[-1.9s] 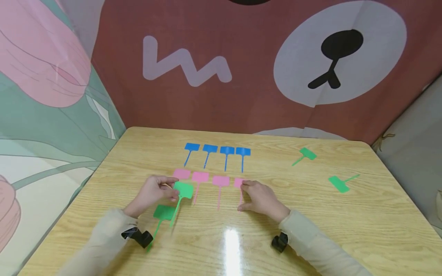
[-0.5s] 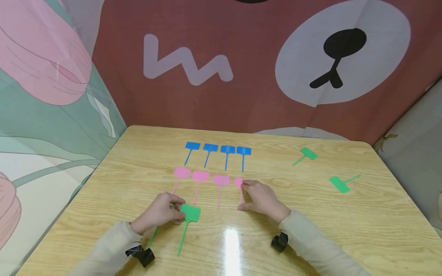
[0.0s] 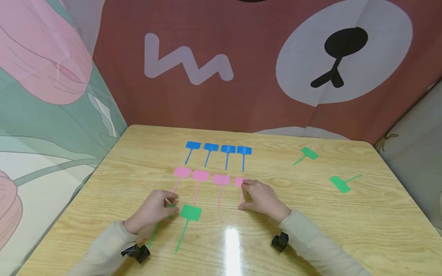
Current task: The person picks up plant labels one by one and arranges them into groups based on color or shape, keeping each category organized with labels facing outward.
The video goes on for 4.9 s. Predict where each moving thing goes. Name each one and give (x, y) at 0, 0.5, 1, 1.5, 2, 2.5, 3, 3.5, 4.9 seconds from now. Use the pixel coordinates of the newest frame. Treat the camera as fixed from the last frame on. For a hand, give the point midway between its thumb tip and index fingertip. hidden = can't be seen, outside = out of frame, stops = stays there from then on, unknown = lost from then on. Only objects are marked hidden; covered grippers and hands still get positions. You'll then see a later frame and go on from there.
left hand: (180, 205) (171, 213) (166, 226) stops

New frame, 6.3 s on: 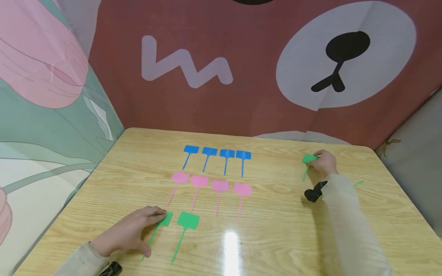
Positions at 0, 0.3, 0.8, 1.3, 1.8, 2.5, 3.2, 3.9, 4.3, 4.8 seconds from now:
green plastic plant label: (309, 160) (311, 163) (317, 163) (311, 162) (300, 165) (283, 169) (264, 181) (244, 194) (233, 204) (221, 217)
right hand: (314, 159) (319, 158) (324, 157) (318, 157) (306, 159) (288, 163) (269, 174) (251, 188) (241, 198) (228, 211)

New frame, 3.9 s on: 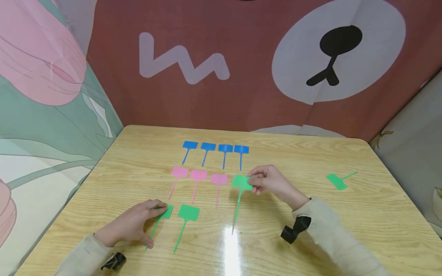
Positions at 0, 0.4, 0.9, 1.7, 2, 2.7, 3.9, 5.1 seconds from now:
green plastic plant label: (242, 186) (232, 197) (220, 209) (213, 224) stops
right hand: (249, 181) (240, 190) (227, 204) (223, 218) (222, 218) (226, 215) (264, 195) (296, 185)

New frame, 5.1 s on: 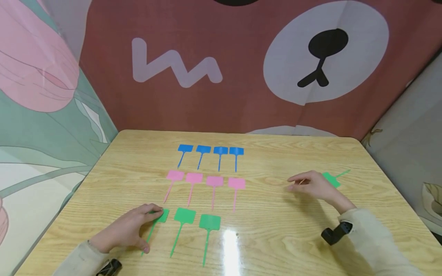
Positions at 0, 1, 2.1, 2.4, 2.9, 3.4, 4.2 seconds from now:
right hand: (291, 184) (327, 175) (332, 174) (330, 177) (333, 181) (335, 184) (335, 177)

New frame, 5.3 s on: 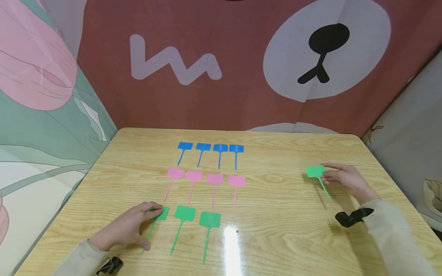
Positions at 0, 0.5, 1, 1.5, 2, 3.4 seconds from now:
green plastic plant label: (317, 174) (307, 175) (297, 177) (283, 183) (271, 193) (237, 222)
right hand: (324, 168) (316, 171) (306, 172) (291, 178) (278, 187) (245, 215)

